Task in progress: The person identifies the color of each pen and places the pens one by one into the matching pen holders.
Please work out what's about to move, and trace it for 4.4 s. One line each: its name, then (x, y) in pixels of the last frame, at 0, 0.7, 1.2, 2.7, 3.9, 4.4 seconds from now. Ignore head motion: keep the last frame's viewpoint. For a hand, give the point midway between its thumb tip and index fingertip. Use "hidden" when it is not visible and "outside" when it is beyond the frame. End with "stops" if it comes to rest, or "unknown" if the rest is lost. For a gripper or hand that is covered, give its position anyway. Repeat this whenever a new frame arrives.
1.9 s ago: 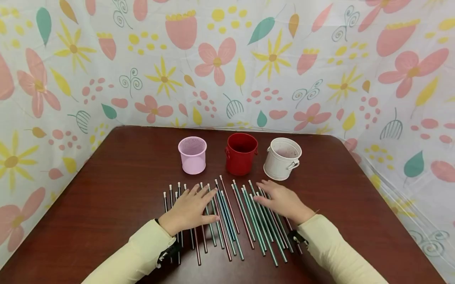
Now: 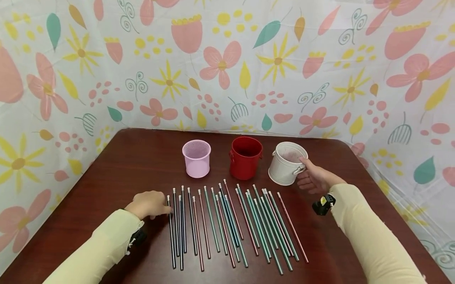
dark blue pencil with white eraser: (171, 232) (172, 232) (171, 233) (170, 186) (160, 141) (165, 134)
left hand: (173, 213) (174, 212) (175, 212) (176, 170) (163, 132) (162, 124)

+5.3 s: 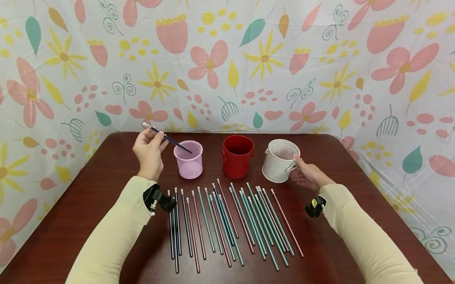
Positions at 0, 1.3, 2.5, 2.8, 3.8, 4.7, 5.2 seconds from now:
dark blue pencil with white eraser: (168, 138) (176, 152) (180, 155) (178, 155) (181, 158) stops
dark blue pencil with white eraser: (171, 225) (171, 225) (171, 225) (171, 225) (171, 225) (158, 202) (150, 181)
left hand: (167, 130) (181, 141) (180, 150) (177, 152) (174, 199) (178, 192) (169, 162)

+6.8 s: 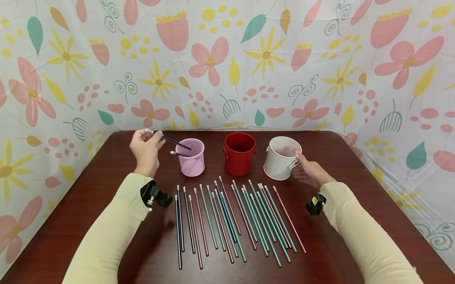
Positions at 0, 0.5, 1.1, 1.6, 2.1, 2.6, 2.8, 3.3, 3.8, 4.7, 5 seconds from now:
dark blue pencil with white eraser: (169, 140) (173, 148) (177, 152) (181, 153) stops
dark blue pencil with white eraser: (178, 232) (178, 232) (178, 232) (178, 232) (178, 232) (178, 232) (178, 232) (180, 234) (178, 234) (165, 212) (165, 208)
left hand: (164, 132) (171, 140) (178, 146) (180, 149) (180, 164) (181, 199) (181, 207) (183, 212) (182, 214) (180, 204) (183, 200)

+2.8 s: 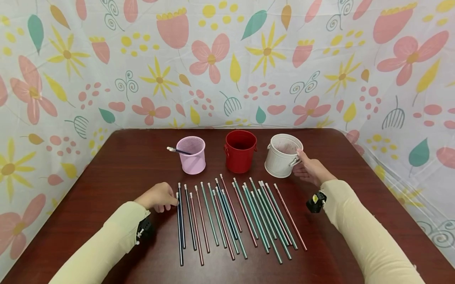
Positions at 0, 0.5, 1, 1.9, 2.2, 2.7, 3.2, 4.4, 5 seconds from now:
dark blue pencil with white eraser: (179, 229) (181, 231) (179, 232) (166, 210) (166, 206) (164, 195) (171, 160) (166, 146) (165, 141)
left hand: (182, 205) (184, 210) (184, 212) (181, 202) (184, 198) (183, 181) (175, 159) (166, 141) (163, 136)

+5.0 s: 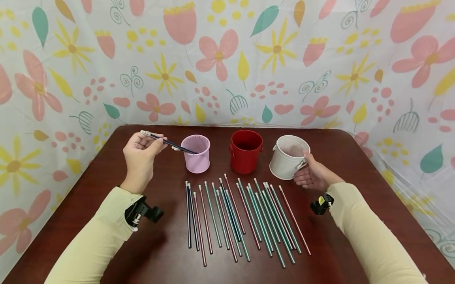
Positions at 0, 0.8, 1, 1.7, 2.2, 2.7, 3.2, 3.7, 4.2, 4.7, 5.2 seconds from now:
dark blue pencil with white eraser: (169, 143) (173, 135) (171, 134) (173, 142) (178, 145) (183, 148) (185, 149) stops
left hand: (167, 137) (170, 130) (169, 130) (169, 135) (177, 139) (184, 144) (186, 149) (187, 164) (192, 192) (194, 196) (195, 197)

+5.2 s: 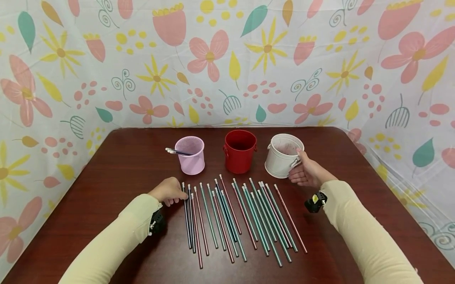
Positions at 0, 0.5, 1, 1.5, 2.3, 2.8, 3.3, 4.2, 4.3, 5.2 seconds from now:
dark blue pencil with white eraser: (187, 215) (179, 217) (179, 199) (183, 182) (175, 155) (173, 154) (170, 151) (162, 128) (162, 127) (180, 144)
left hand: (190, 199) (188, 200) (193, 186) (194, 173) (178, 149) (177, 149) (173, 145) (165, 123) (166, 122) (185, 141)

